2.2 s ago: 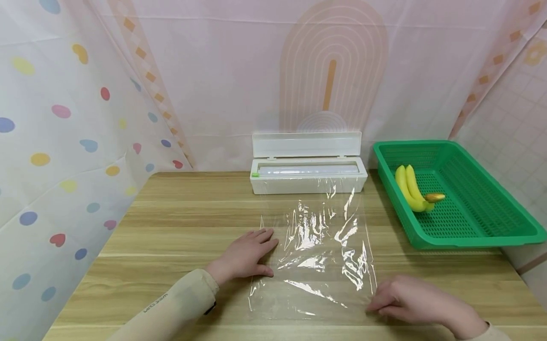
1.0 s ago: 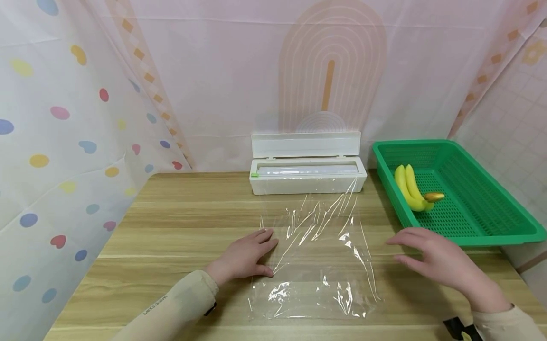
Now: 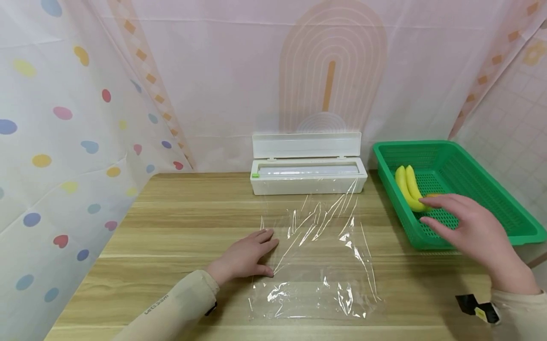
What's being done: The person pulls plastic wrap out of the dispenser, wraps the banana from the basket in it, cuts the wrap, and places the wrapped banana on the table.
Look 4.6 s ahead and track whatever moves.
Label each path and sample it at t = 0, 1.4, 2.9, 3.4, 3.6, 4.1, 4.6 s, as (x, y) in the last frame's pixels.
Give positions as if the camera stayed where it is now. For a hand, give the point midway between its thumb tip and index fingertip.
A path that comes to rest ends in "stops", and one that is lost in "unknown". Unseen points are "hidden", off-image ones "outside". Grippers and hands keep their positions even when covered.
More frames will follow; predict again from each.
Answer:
bunch of yellow bananas: (412, 192) (412, 192) hidden (414, 198) (414, 199) (416, 201) (419, 203)
right hand: (404, 211) (416, 188) unknown

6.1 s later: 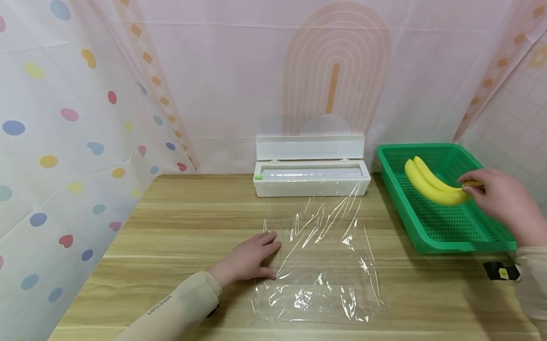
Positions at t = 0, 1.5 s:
bunch of yellow bananas: (432, 188) (372, 187)
right hand: (448, 187) (394, 188)

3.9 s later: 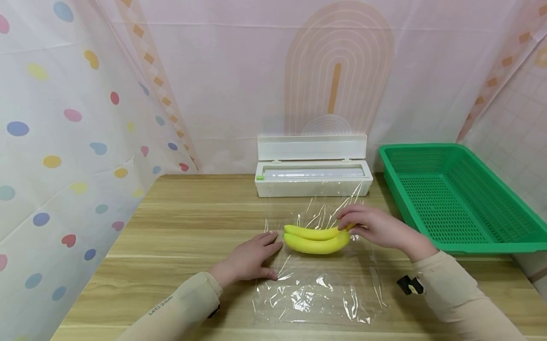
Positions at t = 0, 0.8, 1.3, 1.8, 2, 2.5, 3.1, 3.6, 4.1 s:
right hand: (332, 230) (329, 235) (327, 235) (329, 234) (333, 233) (350, 233) (359, 241) (358, 249) (362, 259)

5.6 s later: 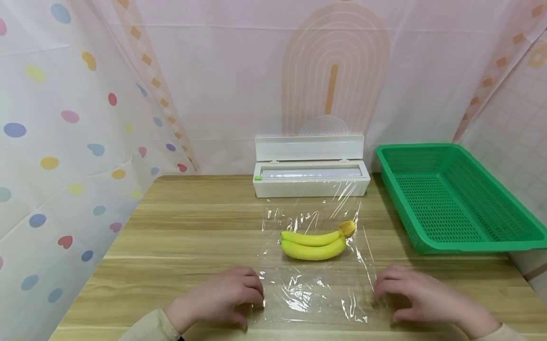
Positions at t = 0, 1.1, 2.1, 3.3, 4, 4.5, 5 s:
clear plastic wrap sheet: (316, 266) (316, 266) (316, 265) (316, 248) (315, 233) (314, 229) (315, 227)
left hand: (243, 316) (242, 319) (249, 304) (248, 277) (249, 265) (249, 253) (248, 242)
right hand: (368, 308) (367, 312) (366, 303) (369, 275) (368, 254) (364, 244) (361, 237)

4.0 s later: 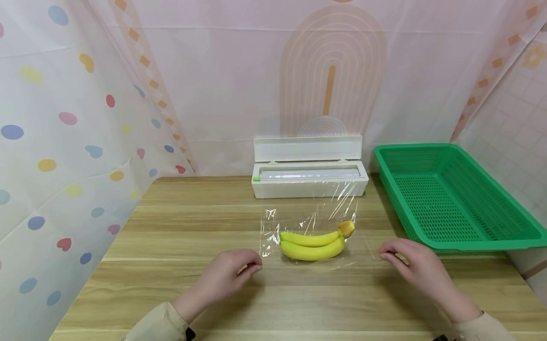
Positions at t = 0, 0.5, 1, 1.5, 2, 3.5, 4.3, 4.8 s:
left hand: (249, 266) (248, 254) (247, 243) (244, 233) (243, 228) (249, 229) (252, 241) (253, 246)
right hand: (367, 254) (363, 244) (360, 237) (359, 232) (357, 227) (348, 219) (346, 228) (344, 231)

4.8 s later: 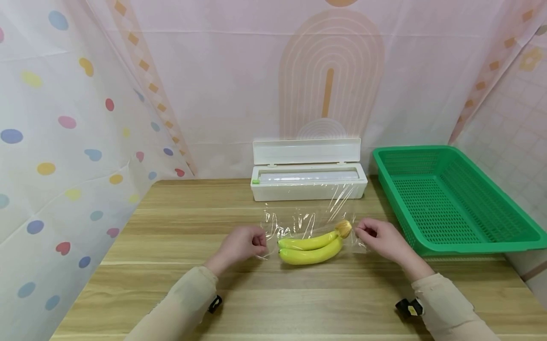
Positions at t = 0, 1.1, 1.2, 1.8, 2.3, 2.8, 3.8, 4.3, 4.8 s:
left hand: (252, 248) (254, 248) (253, 248) (239, 246) (245, 240) (265, 253) (275, 254) (276, 250) (274, 246)
right hand: (343, 233) (344, 235) (345, 236) (356, 239) (351, 240) (337, 246) (331, 236) (330, 233) (328, 229)

